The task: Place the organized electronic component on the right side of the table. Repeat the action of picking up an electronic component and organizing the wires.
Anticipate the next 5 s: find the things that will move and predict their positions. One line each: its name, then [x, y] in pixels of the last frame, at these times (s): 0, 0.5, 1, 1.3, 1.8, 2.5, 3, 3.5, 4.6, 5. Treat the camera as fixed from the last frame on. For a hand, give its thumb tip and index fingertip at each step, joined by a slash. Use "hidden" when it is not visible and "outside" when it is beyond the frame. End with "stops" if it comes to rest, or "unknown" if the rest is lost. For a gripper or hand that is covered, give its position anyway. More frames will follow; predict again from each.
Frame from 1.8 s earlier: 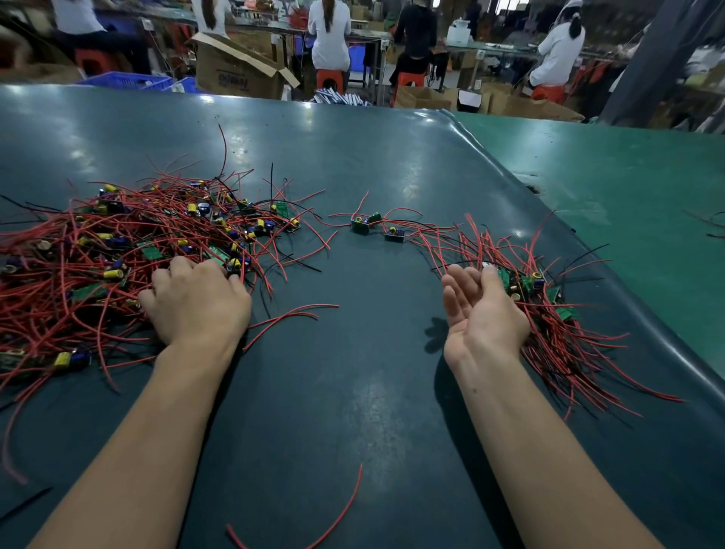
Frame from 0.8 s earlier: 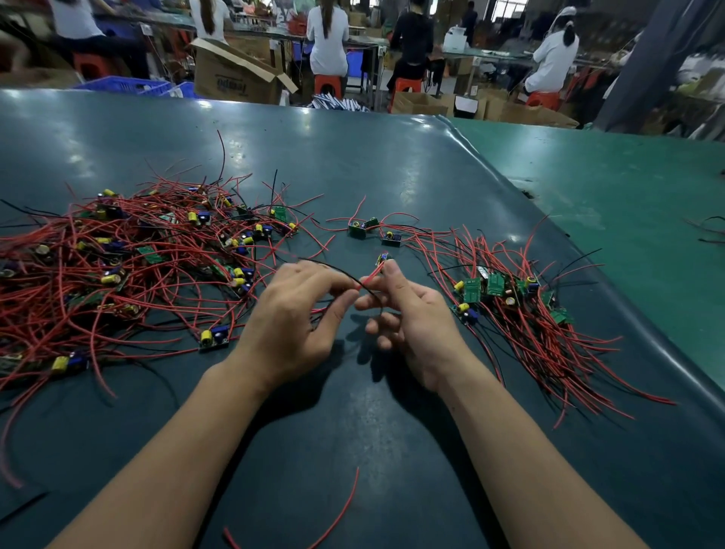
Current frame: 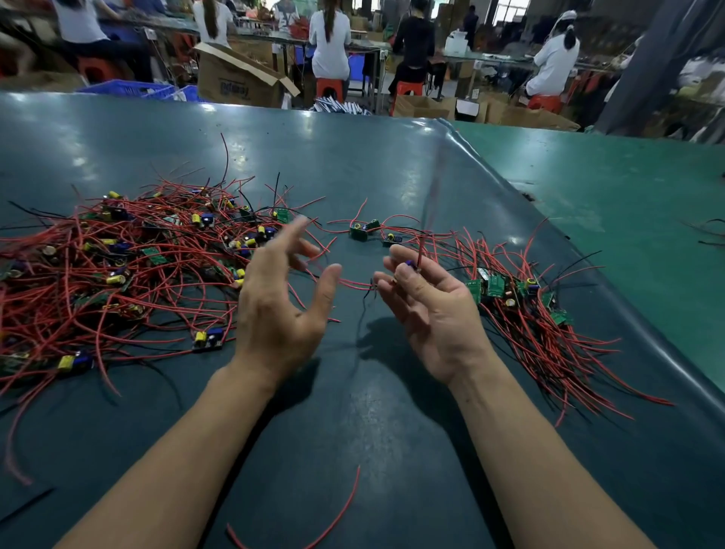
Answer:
small circuit board with red and black wires: [410, 267] [429, 260] [359, 280] [353, 283] [353, 292] [359, 296] [359, 303] [349, 279] stops
left hand: [330, 262]/[307, 225] [280, 245]/[312, 272] [353, 284]/[355, 297] [349, 280]/[355, 302] [348, 288]/[344, 310] [354, 293]/[347, 316] [366, 300]/[345, 321] [353, 274]/[345, 298] [282, 236]/[273, 254] [363, 289]/[344, 258]
right hand: [398, 271]/[390, 251] [439, 247]/[431, 242] [368, 272]/[355, 273] [378, 267]/[371, 264] [399, 260]/[399, 265] [463, 247]/[468, 261] [442, 255]/[457, 264] [425, 255]/[429, 270] [449, 251]/[441, 265] [366, 274]/[352, 271]

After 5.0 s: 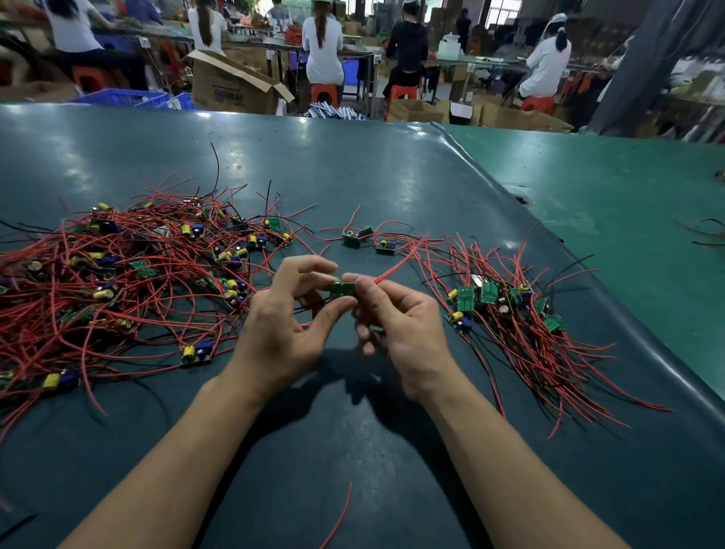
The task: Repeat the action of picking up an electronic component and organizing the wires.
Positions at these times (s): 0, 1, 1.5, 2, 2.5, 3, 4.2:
small circuit board with red and black wires: [343, 291] [347, 294] [513, 275] [489, 293] stops
small circuit board with red and black wires: hidden hidden [238, 295] [238, 295] [240, 297] [271, 292] [342, 292]
loose black wire: [391, 326] [391, 326] [391, 326] [391, 326] [365, 315] [423, 290] hidden
left hand: [353, 300]/[333, 270] [342, 295]/[330, 279] [263, 270]/[265, 260] [247, 295]/[225, 285] [253, 299]/[246, 292] [273, 296]/[267, 289] [342, 318]/[328, 319]
right hand: [356, 285]/[342, 282] [349, 297]/[335, 319] [501, 263]/[479, 276] [401, 293]/[394, 292] [379, 306]/[373, 312] [433, 292]/[429, 287] [360, 285]/[339, 308]

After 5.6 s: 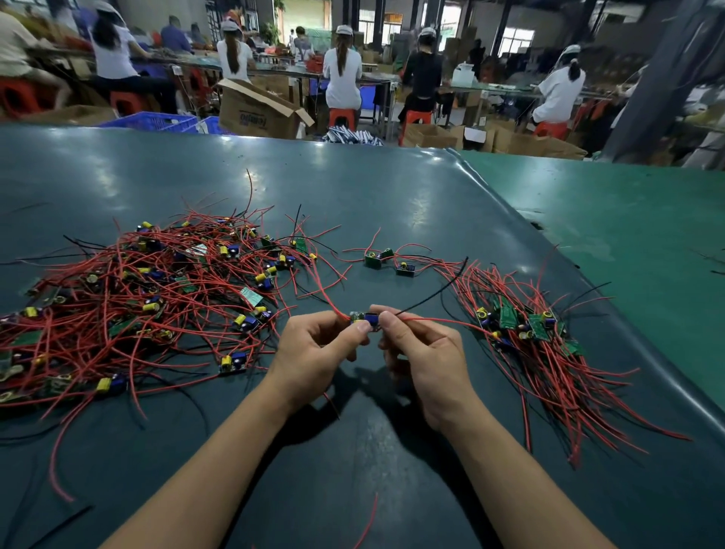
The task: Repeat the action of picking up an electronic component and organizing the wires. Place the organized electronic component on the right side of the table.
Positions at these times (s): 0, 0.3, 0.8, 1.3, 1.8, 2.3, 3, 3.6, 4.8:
small circuit board with red and black wires: [366, 320] [359, 314] [352, 310] [351, 306] [364, 316] [358, 310] [354, 321] [370, 318] [395, 316]
left hand: [365, 324]/[365, 344] [360, 314]/[358, 339] [349, 309]/[355, 327] [348, 307]/[356, 326] [360, 320]/[363, 337] [354, 311]/[356, 332] [381, 328]/[358, 300] [387, 328]/[372, 307] [382, 329]/[379, 293]
right hand: [379, 316]/[369, 311] [383, 316]/[369, 317] [406, 303]/[396, 311] [449, 294]/[432, 303] [387, 317]/[379, 323] [447, 295]/[432, 309] [393, 315]/[377, 308] [397, 309]/[391, 319] [404, 308]/[400, 327]

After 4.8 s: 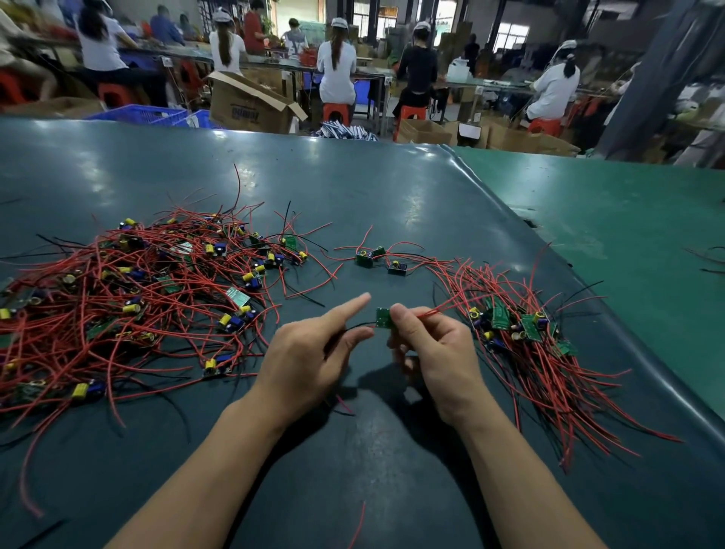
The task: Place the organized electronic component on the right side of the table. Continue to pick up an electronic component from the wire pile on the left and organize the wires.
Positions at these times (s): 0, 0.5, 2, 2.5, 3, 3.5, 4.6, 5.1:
small circuit board with red and black wires: [384, 318] hidden [498, 323] stops
small circuit board with red and black wires: [231, 321] hidden hidden [374, 320] [365, 311] [366, 313] [377, 333] [321, 292]
left hand: [371, 331]/[369, 294] [294, 293]/[291, 298] [347, 334]/[382, 296] [370, 320]/[370, 320] [363, 323]/[365, 305] [358, 306]/[367, 320] [377, 325]/[371, 347] [322, 283]/[321, 302]
right hand: [394, 309]/[390, 329] [501, 295]/[477, 314] [376, 316]/[358, 322] [381, 318]/[375, 316] [397, 305]/[388, 319] [386, 312]/[380, 319] [456, 293]/[453, 299] [493, 297]/[470, 299]

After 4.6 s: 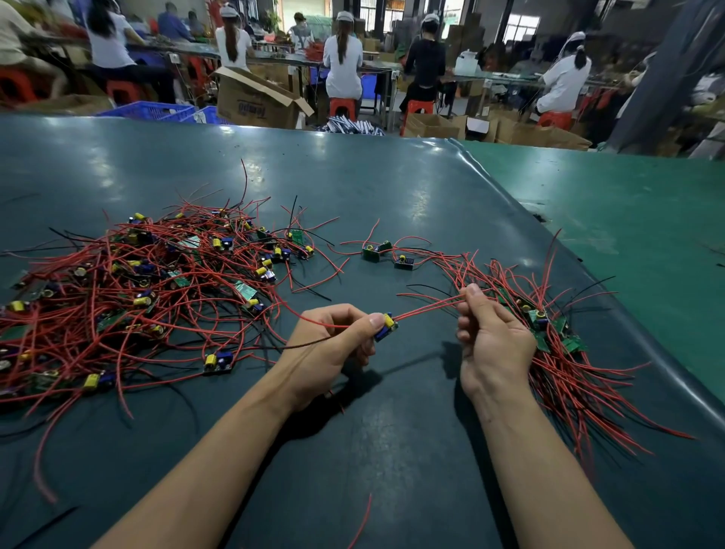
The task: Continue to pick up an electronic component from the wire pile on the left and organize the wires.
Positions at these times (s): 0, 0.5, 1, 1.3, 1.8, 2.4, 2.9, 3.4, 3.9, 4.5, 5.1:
small circuit board with red and black wires: [384, 326] [327, 285] [348, 334] [360, 361] [362, 334] [371, 324] [362, 320] [365, 308] [473, 274] [527, 318] [527, 318]
bundle of red-wired circuit boards: [555, 357] [555, 357] [555, 357] [555, 357] [555, 357] [555, 357] [555, 357] [555, 357] [555, 357] [542, 347] [569, 347]
left hand: [383, 318]/[377, 340] [328, 276]/[327, 295] [376, 316]/[378, 293] [350, 342]/[370, 322] [378, 348]/[377, 327] [363, 317]/[372, 312] [353, 313]/[360, 310] [353, 304]/[359, 293] [305, 288]/[303, 295] [321, 303]/[316, 309] [286, 312]/[260, 299]
right hand: [463, 287]/[461, 293] [502, 291]/[477, 293] [377, 314]/[372, 297] [401, 312]/[395, 300] [407, 304]/[402, 302] [396, 304]/[392, 307] [464, 292]/[467, 286] [383, 317]/[374, 320] [481, 278]/[465, 287] [434, 298]/[420, 311] [470, 300]/[470, 302]

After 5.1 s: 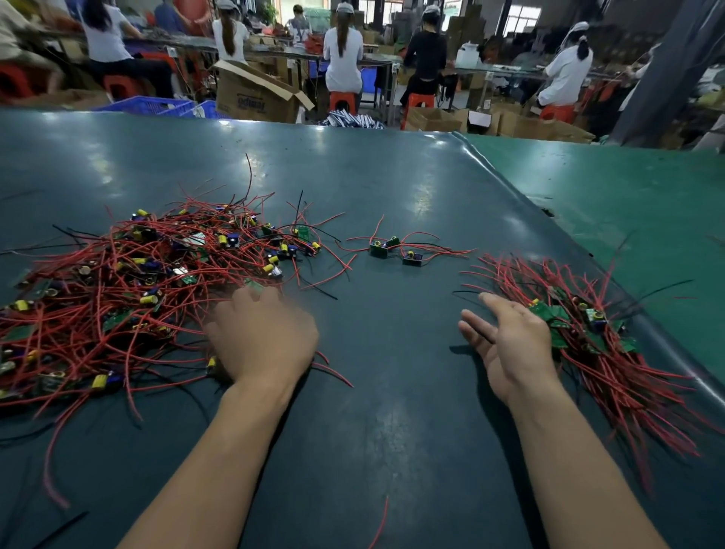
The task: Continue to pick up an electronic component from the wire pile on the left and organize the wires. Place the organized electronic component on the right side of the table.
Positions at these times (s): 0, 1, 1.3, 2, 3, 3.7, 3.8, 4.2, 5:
small circuit board with red and black wires: hidden [321, 288] [386, 322] [422, 307] [391, 301] [377, 306] [381, 308] [384, 310] [374, 298]
left hand: [296, 310]/[268, 296] [340, 293]/[319, 270] [388, 329]/[392, 303] [373, 319]/[360, 304] [325, 273]/[331, 267] [387, 311]/[378, 310] [390, 314]/[384, 316] [392, 311]/[387, 325] [377, 296]/[372, 309]
right hand: [484, 296]/[484, 298] [430, 306]/[425, 317] [395, 313]/[381, 309] [432, 300]/[430, 297] [423, 309]/[428, 300] [414, 308]/[407, 300] [404, 309]/[398, 312] [446, 294]/[439, 292] [499, 312]/[494, 300]

